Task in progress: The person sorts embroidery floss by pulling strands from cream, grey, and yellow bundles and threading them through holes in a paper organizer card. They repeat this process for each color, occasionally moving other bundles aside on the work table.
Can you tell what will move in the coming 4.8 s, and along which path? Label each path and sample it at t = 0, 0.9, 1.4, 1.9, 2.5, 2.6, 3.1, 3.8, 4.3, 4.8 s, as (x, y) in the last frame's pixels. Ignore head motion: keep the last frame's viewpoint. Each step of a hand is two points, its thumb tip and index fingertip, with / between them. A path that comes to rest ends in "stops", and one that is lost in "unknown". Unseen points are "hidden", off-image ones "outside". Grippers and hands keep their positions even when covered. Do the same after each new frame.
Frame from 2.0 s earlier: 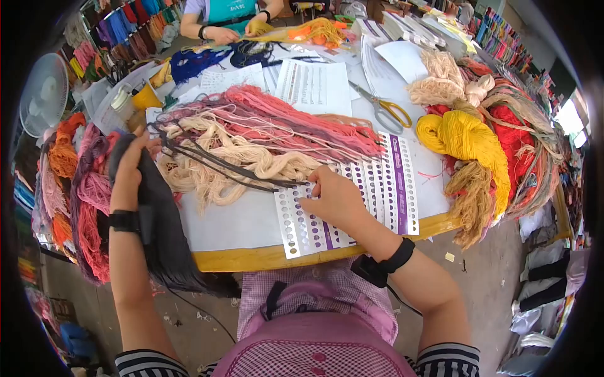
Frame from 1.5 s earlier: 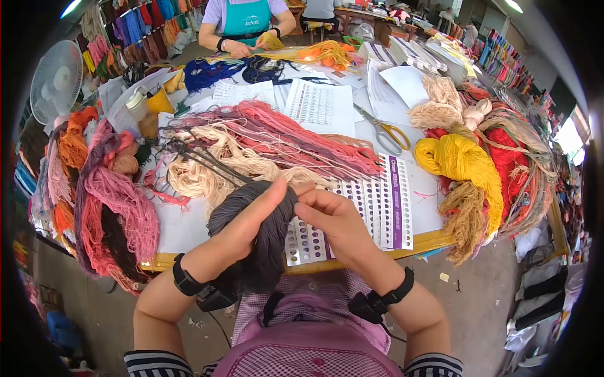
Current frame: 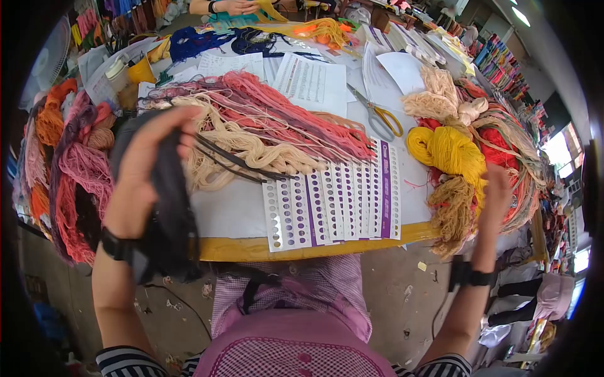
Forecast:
dark grey floss bundle: (168, 203) (264, 220) (252, 210) (251, 210) (227, 208) (233, 201) (201, 199) (210, 204) (266, 218) (246, 209)
white and purple organizer cards: (332, 203) (335, 201) (340, 195) (340, 198) (336, 198) (337, 199) (336, 199) (343, 197) stops
grey floss strand: hidden (387, 210) (382, 211) (380, 212) (372, 208) (379, 210) (273, 162) hidden hidden hidden
left hand: (181, 110)/(193, 111) (313, 171)/(314, 182) (296, 163)/(302, 166) (303, 170)/(309, 171) (267, 172)/(271, 175) (279, 162)/(292, 162) (228, 137)/(226, 145) (214, 102)/(256, 119) (295, 151)/(326, 163) (297, 179)/(313, 181)
right hand: (488, 174)/(485, 173) (317, 184)/(321, 174) (308, 189)/(317, 175) (307, 192)/(327, 163) (306, 194)/(320, 170) (307, 194)/(322, 165) (312, 192)/(325, 166) (301, 181)/(300, 174) (313, 194)/(305, 194) (322, 192)/(314, 192)

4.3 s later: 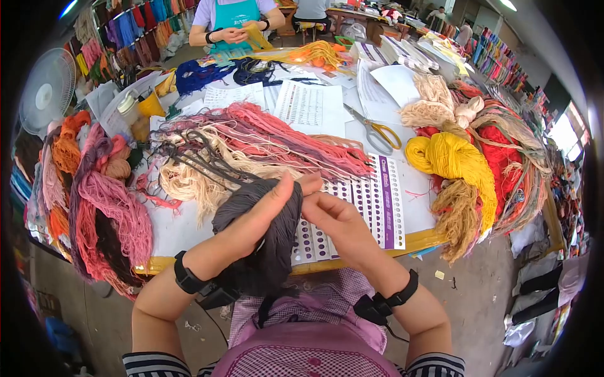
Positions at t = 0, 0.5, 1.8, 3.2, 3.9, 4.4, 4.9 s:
dark grey floss bundle: (267, 234) (251, 227) (255, 224) (220, 213) (227, 214) (233, 214) (266, 236)
left hand: (286, 174)/(319, 182) (293, 199)/(310, 199) (296, 195)/(311, 201) (269, 184)/(268, 176) (265, 183)/(264, 182) (265, 188)/(263, 187) (315, 186)/(315, 196)
right hand: (308, 210)/(302, 211) (317, 208)/(310, 209) (314, 211)/(309, 207) (448, 183)/(446, 182) (326, 223)/(332, 220) (317, 228)/(332, 213) (340, 192)/(340, 189)

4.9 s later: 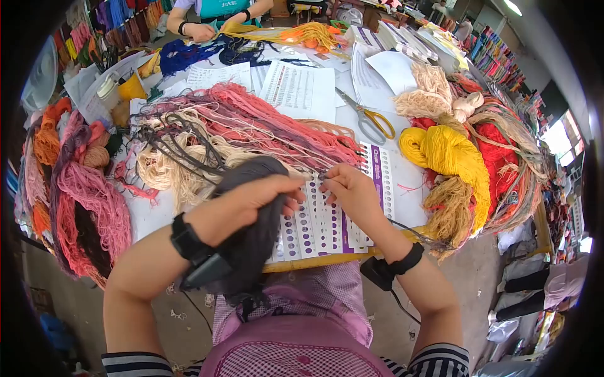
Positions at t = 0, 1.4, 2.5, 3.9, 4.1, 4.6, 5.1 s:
dark grey floss bundle: (245, 231) (258, 227) (170, 215) (260, 229) (260, 232) (255, 237) (175, 252)
grey floss strand: (396, 224) (381, 216) (248, 161) hidden hidden hidden hidden
grey floss strand: hidden hidden hidden (323, 213) (324, 211) (323, 213) (382, 280)
left hand: (300, 177)/(300, 188) (317, 187)/(322, 186) (158, 113)/(190, 122) (318, 208)/(328, 207) (315, 205)/(328, 206) (312, 221)/(315, 205) (119, 160)/(122, 157)
right hand: (328, 184)/(328, 181) (309, 197)/(325, 172) (341, 253)/(331, 223) (335, 226)/(325, 224) (339, 224)/(326, 219) (327, 224)/(323, 219) (453, 266)/(452, 268)

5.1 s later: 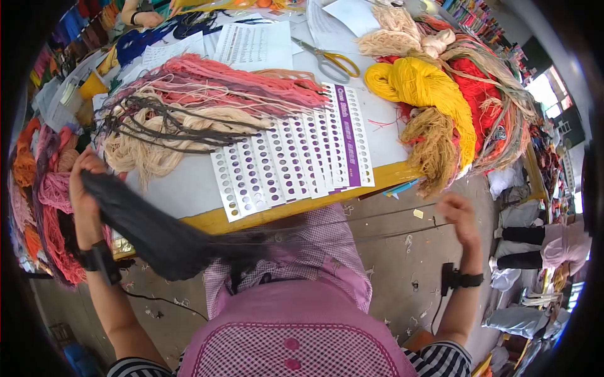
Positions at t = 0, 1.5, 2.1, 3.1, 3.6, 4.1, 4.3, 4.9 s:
dark grey floss bundle: (151, 231) (241, 180) (227, 164) (120, 188) (202, 183) (207, 179) (209, 179) (207, 185)
white and purple organizer cards: (294, 156) (302, 151) (299, 151) (289, 156) (291, 142) stops
grey floss strand: (368, 226) (379, 158) (373, 160) (215, 123) (201, 112) stops
grey floss strand: hidden hidden hidden hidden (255, 142) (263, 138) stops
left hand: (85, 153)/(87, 149) (278, 121)/(280, 134) (257, 105)/(263, 110) (107, 94)/(108, 99) (227, 114)/(264, 121) (247, 126)/(272, 126) (246, 125)/(271, 123) (245, 138)/(266, 138)
right hand: (444, 204)/(444, 206) (291, 130)/(295, 126) (288, 133)/(294, 122) (289, 140)/(298, 120) (268, 140)/(258, 142) (266, 145)/(257, 141) (265, 144)/(258, 135) (266, 147)/(258, 140)

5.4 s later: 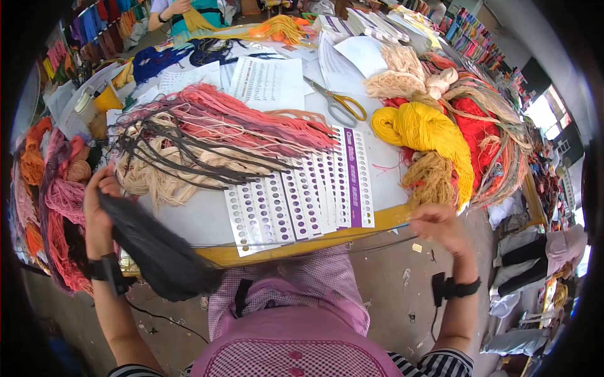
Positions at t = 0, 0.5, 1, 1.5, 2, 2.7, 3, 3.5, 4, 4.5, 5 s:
dark grey floss bundle: (156, 247) (115, 240) (259, 219) (263, 220) (256, 212) (137, 213) (199, 211) (221, 224) (217, 223) (204, 225) (118, 250)
white and purple organizer cards: (302, 195) (302, 195) (317, 188) (315, 188) (311, 190) (299, 195) stops
grey floss strand: (349, 243) (462, 239) (387, 193) (384, 192) (376, 190) (239, 150) hidden hidden hidden hidden hidden
grey floss strand: hidden hidden hidden hidden hidden hidden hidden hidden (268, 184) (268, 188) (444, 247)
left hand: (103, 168)/(109, 164) (77, 165)/(90, 150) (308, 162)/(308, 172) (316, 161)/(316, 166) (313, 165)/(320, 165) (128, 111)/(128, 118) (187, 121)/(238, 136) (244, 148)/(279, 168) (254, 181)/(274, 182) (210, 157)/(227, 164) (64, 181)/(75, 167)
right hand: (415, 223)/(415, 224) (518, 177)/(512, 177) (323, 168)/(323, 165) (320, 174)/(321, 165) (312, 179)/(323, 156) (313, 181)/(323, 165) (267, 181)/(265, 176) (277, 192)/(267, 189) (273, 197)/(269, 195) (313, 197)/(302, 202) (506, 201)/(505, 207)

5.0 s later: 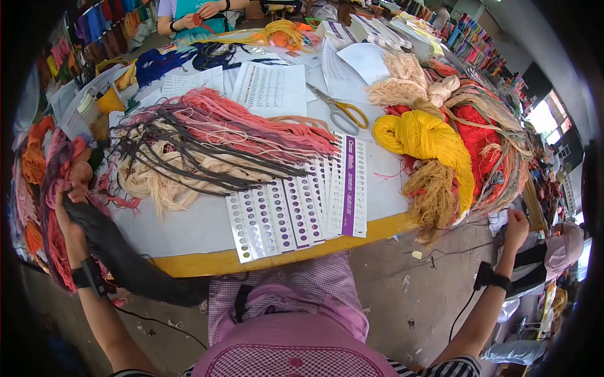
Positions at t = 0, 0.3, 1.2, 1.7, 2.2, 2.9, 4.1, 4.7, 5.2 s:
dark grey floss bundle: (118, 253) (149, 223) (282, 217) (274, 221) (269, 212) (177, 216) (238, 235) (230, 231) (228, 232)
white and purple organizer cards: (297, 203) (297, 203) (324, 192) (327, 193) (323, 194) (302, 201) (313, 196) stops
grey floss strand: (444, 254) (421, 223) (393, 196) (398, 200) (390, 199) (265, 155) hidden hidden hidden
left hand: (65, 182)/(76, 168) (146, 123)/(175, 118) (323, 165)/(325, 176) (325, 166)/(326, 170) (305, 156)/(309, 159) (188, 120)/(180, 130) (267, 171)/(293, 174) (266, 184)/(283, 184) (269, 180)/(282, 184)
right hand: (506, 209)/(506, 214) (431, 178)/(430, 176) (330, 170)/(333, 169) (332, 178)/(333, 170) (326, 180)/(331, 170) (325, 185)/(333, 168) (281, 199)/(276, 197) (283, 207)/(279, 203) (283, 205)/(279, 202)

